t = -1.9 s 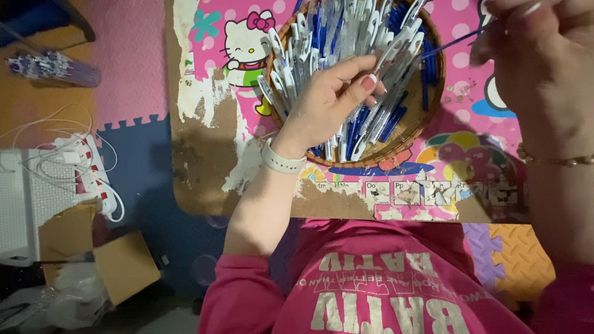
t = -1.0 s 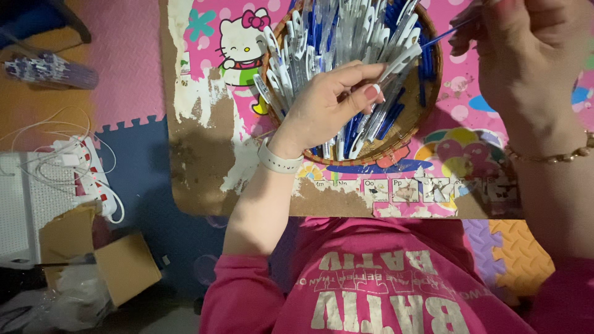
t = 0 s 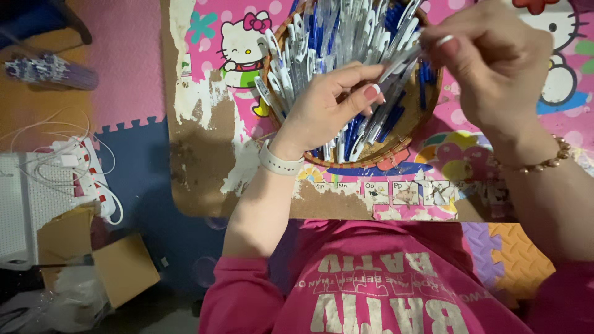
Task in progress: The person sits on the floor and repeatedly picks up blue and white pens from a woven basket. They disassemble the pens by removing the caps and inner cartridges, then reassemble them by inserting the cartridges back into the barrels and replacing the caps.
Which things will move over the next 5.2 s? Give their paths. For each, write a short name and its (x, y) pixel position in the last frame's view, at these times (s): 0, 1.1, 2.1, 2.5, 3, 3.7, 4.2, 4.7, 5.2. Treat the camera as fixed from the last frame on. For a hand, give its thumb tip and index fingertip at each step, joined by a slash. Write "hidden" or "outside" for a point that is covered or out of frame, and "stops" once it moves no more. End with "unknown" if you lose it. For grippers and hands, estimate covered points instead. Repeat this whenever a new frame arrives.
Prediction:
clear pen barrel with white clip: (388, 71) (367, 50) (367, 48) (374, 53) (374, 56) (377, 57) (379, 65) (383, 56) (382, 63)
blue pen grip section: hidden hidden (417, 47) (425, 47) (427, 48) (426, 52) (432, 46) (431, 27) (437, 23)
left hand: (375, 92)/(388, 71) (361, 74)/(367, 48) (360, 73)/(367, 48) (366, 81)/(373, 53) (368, 82)/(374, 58) (368, 83)/(374, 57) (369, 89)/(377, 62) (371, 88)/(382, 67) (369, 90)/(378, 62)
right hand: (449, 34)/(432, 39) (411, 85)/(428, 83) (417, 56)/(420, 36) (426, 54)/(428, 17) (432, 42)/(430, 14) (427, 57)/(421, 13) (438, 40)/(443, 12) (433, 33)/(424, 10) (442, 28)/(430, 4)

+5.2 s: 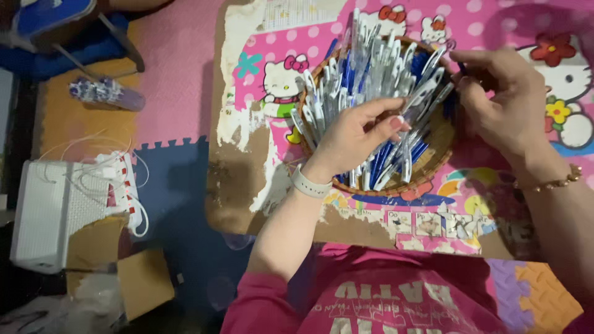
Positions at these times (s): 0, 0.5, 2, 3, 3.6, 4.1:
clear pen barrel with white clip: (411, 100) (403, 93) (413, 104) (416, 113) stops
blue pen grip section: (462, 69) (474, 56) (477, 73) (468, 77) stops
left hand: (399, 123)/(407, 99) (394, 118)/(400, 95) (398, 121)/(406, 104) (402, 125)/(415, 109) stops
right hand: (467, 73)/(456, 53) (485, 67)/(473, 46) (472, 81)/(457, 71) (458, 87)/(463, 56) (472, 76)/(459, 57) (482, 77)/(480, 62)

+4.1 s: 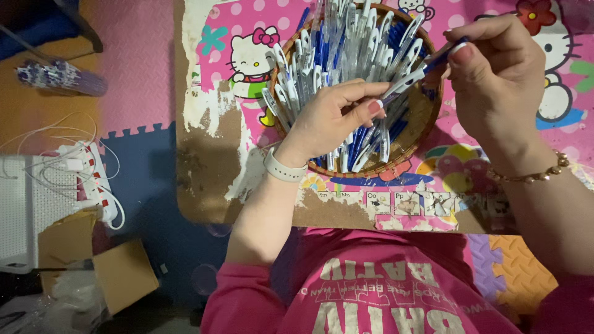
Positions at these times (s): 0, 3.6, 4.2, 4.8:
clear pen barrel with white clip: (394, 91) (375, 77) stops
blue pen grip section: (445, 54) (396, 30) stops
left hand: (378, 105)/(391, 88) (368, 95)/(377, 73) (368, 96)/(376, 71) (370, 95)/(381, 71)
right hand: (460, 51)/(458, 34) (410, 17)/(409, 13) outside/(412, 12) (407, 11)/(405, 10)

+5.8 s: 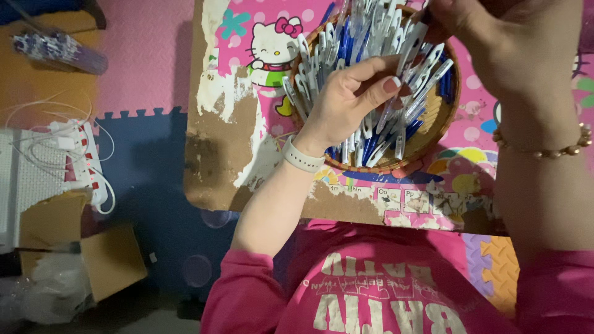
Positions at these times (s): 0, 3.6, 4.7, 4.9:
left hand: (394, 86)/(407, 61) (324, 186)/(320, 196) (309, 167)/(304, 172) (302, 176)/(297, 181)
right hand: outside/(439, 12) outside/(563, 6) (543, 14)/(544, 7) (545, 18)/(543, 14)

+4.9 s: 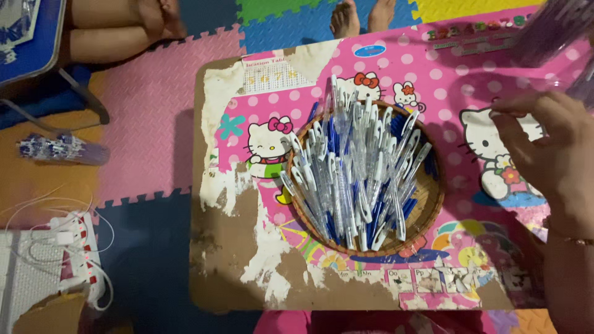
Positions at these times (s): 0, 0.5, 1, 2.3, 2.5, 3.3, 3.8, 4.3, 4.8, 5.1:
clear pen barrel with white clip: hidden hidden hidden (371, 162) (383, 161) (378, 165) (396, 177) (398, 184) stops
left hand: (305, 250)/(300, 256) (324, 273)/(321, 279) outside/(344, 319) (364, 174)/(359, 159) (373, 173)/(369, 161) (374, 180)/(368, 159) (384, 187)/(387, 172) (390, 190)/(392, 177) stops
right hand: (498, 112)/(495, 110) (447, 141)/(447, 138) (382, 200)/(414, 192) (424, 185)/(433, 180) (408, 189)/(423, 182) (417, 178)/(421, 170) (435, 167)/(443, 158) (439, 171)/(447, 160) (432, 172)/(436, 165) (434, 174)/(433, 167)

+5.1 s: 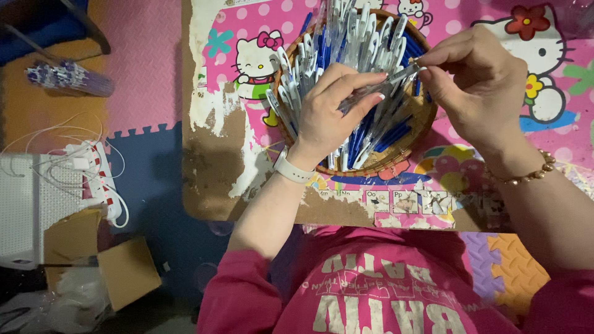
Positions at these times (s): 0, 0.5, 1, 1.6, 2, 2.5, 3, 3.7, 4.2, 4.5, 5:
clear pen barrel with white clip: (383, 85) (384, 86) (386, 86) (386, 80) (360, 60) (356, 53) (353, 51) (355, 50) (347, 46) (345, 43) (343, 47)
left hand: (378, 95)/(380, 77) (379, 97)/(383, 79) (379, 102)/(384, 78) (379, 97)/(379, 75) (360, 82)/(357, 60) (355, 77)/(352, 56) (352, 76)/(349, 55) (352, 74)/(349, 53) (347, 71)/(343, 50) (347, 72)/(340, 51) (347, 72)/(341, 54)
right hand: (423, 67)/(425, 62) (424, 64)/(427, 63) (422, 62)/(433, 58) (417, 70)/(412, 61) (395, 144)/(398, 133) (401, 134)/(405, 129) (407, 86)/(395, 68) (437, 49)/(435, 44) (384, 97)/(378, 91) (398, 98)/(396, 96) (384, 117)/(379, 107)

